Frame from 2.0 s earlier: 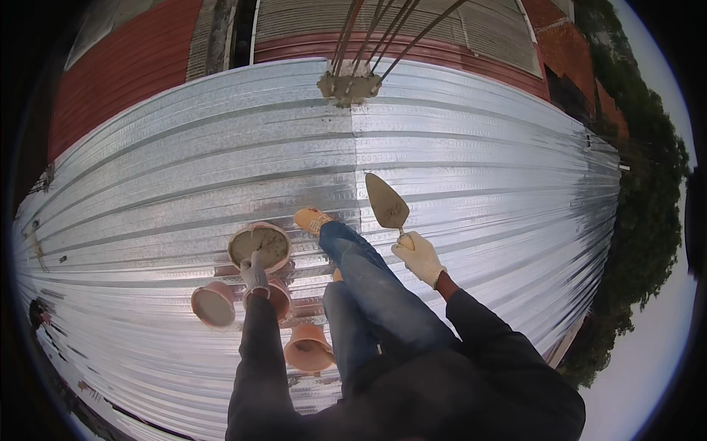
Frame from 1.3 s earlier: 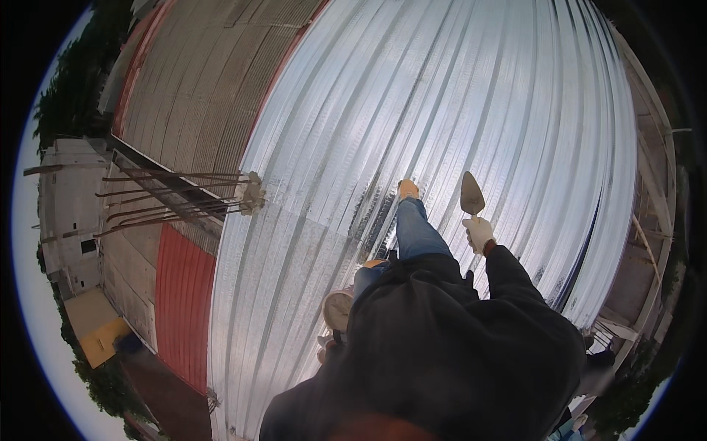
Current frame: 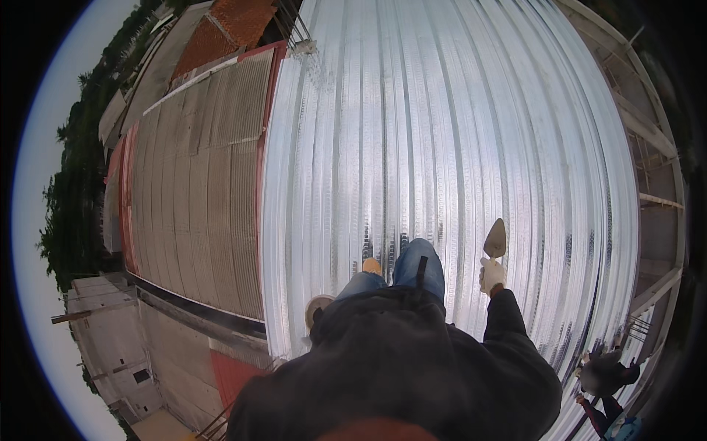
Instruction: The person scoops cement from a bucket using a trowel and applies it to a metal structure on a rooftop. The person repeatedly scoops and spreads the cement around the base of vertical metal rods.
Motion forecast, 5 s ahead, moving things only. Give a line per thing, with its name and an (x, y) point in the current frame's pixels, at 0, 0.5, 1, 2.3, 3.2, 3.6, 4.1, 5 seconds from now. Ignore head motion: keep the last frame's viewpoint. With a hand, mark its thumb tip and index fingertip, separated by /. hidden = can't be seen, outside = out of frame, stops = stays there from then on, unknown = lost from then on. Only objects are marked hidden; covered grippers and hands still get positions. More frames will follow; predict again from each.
orange bucket of cement: (319, 311) (322, 228) (378, 149) hidden (325, 46) (324, 49) (320, 44) (322, 42)
wooden-handled trowel: (495, 243) (497, 146) (526, 61) outside outside (322, 16) (321, 42) (329, 42)
left hand: (278, 328)/(294, 329) (293, 234)/(309, 242) (335, 162)/(350, 173) (362, 76)/(378, 88) (314, 51)/(324, 54) (316, 52)/(320, 54) (317, 46)/(321, 46) (321, 42)/(322, 47)
right hand: (482, 259)/(485, 264) (488, 166)/(492, 172) (523, 76)/(527, 80) (447, 3)/(451, 4) outside (338, 13)/(335, 16) (327, 43)/(329, 46) (350, 40)/(350, 41)

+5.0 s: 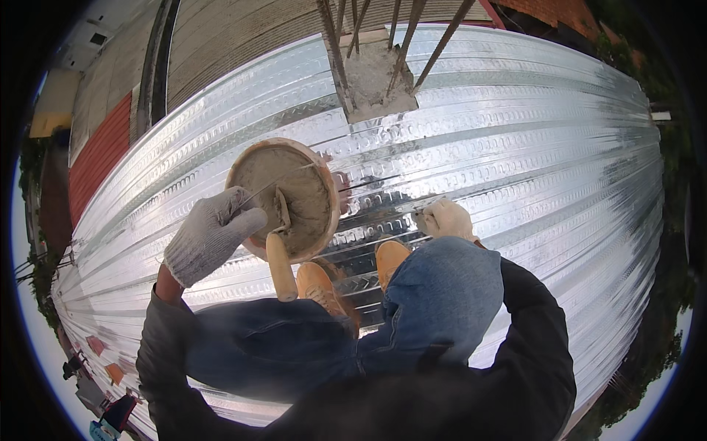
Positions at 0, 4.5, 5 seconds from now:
orange bucket of cement: (283, 200) (253, 198) (253, 198)

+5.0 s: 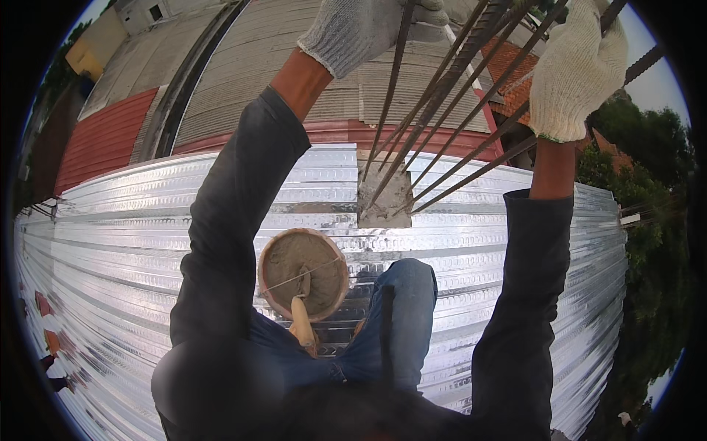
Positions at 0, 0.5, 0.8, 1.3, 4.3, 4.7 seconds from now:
left hand: outside outside (525, 13)/(529, 23) (511, 26)/(513, 24) (274, 237)/(269, 236) (256, 233)/(266, 232)
right hand: (596, 9)/outside (590, 17)/(591, 4) (570, 6)/(590, 11) (572, 21)/(595, 32) (482, 178)/(512, 157) (325, 295)/(320, 279)

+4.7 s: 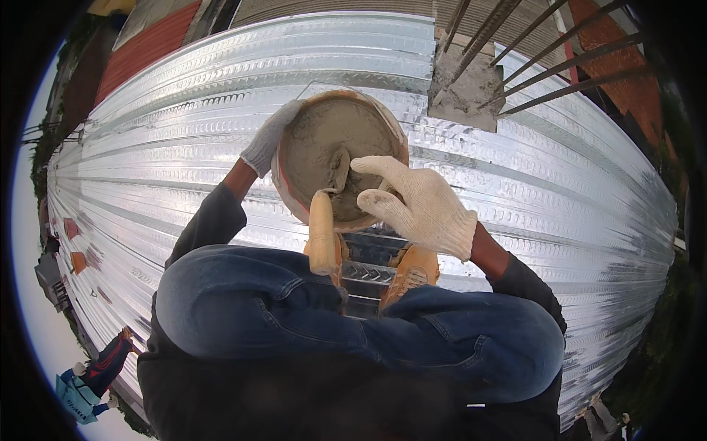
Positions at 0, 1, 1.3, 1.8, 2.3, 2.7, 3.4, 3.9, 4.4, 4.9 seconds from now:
orange bucket of cement: (340, 159) (330, 168) (340, 173) (391, 168) (357, 164) (359, 166) (359, 165) (370, 156) (393, 168) (361, 167)
wooden-handled trowel: (329, 198) (427, 171) (428, 204) (420, 223) (466, 166) (471, 112) (458, 120) (475, 152) (435, 218) (465, 163)
left hand: (292, 104)/(309, 107) (313, 129)/(330, 122) (321, 125)/(336, 120) (314, 120)/(326, 117) (284, 124)/(299, 122) (282, 126)/(296, 123) (279, 128)/(295, 124) (300, 123)/(316, 119) (338, 135)/(346, 127) (285, 134)/(299, 132)
right hand: (373, 193)/(370, 167) (475, 229)/(476, 188) (441, 231)/(451, 200) (436, 251)/(436, 227) (486, 232)/(482, 215) (496, 139)/(473, 141) (464, 147)/(460, 154) (491, 216)/(498, 215) (437, 229)/(450, 239) (482, 218)/(480, 233)

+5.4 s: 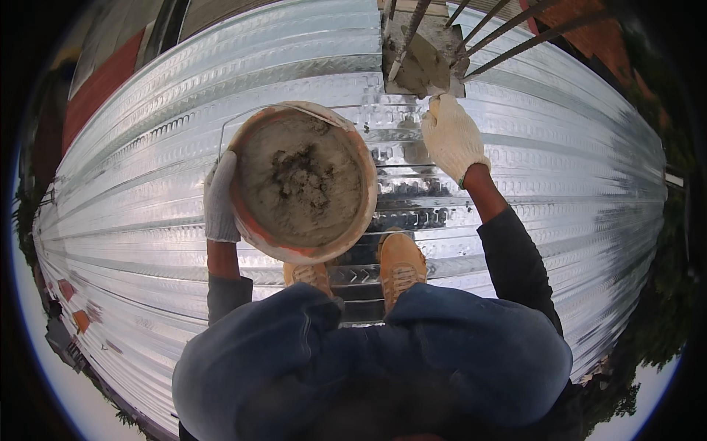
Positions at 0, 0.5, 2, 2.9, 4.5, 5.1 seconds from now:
wooden-handled trowel: (431, 75) (429, 94) (446, 117) (421, 109) (404, 120) (403, 123)
right hand: (430, 115)/(435, 112) (415, 128)/(423, 132) (442, 164)/(449, 165) (425, 164)/(432, 162) (416, 147)/(410, 161) (428, 147)/(414, 156)

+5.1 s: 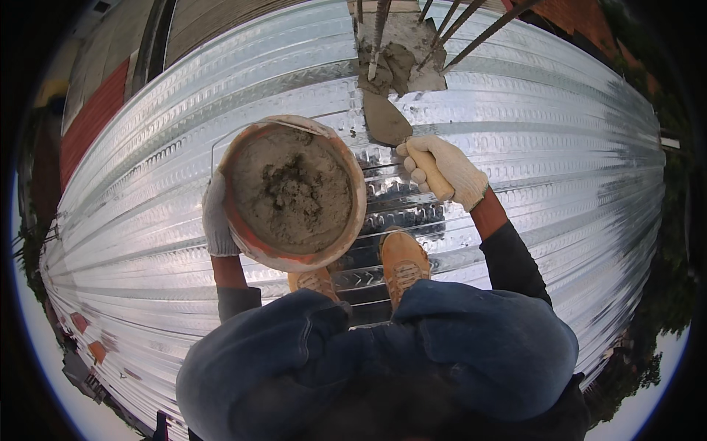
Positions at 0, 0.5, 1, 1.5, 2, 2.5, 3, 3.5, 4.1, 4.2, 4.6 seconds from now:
wooden-handled trowel: (388, 122) (405, 107) (402, 89) (412, 88) (384, 121) (411, 101) (449, 104) (461, 108) (457, 105) (456, 104) (455, 111)
right hand: (415, 143)/(402, 153) (429, 132)/(414, 141) (409, 116)/(415, 127) (411, 124)/(417, 125) (398, 147)/(393, 161) (447, 115)/(458, 116) (482, 116)/(492, 120) (495, 126)/(504, 132) (491, 114)/(499, 133) (487, 117)/(496, 137) (482, 127)/(484, 149)

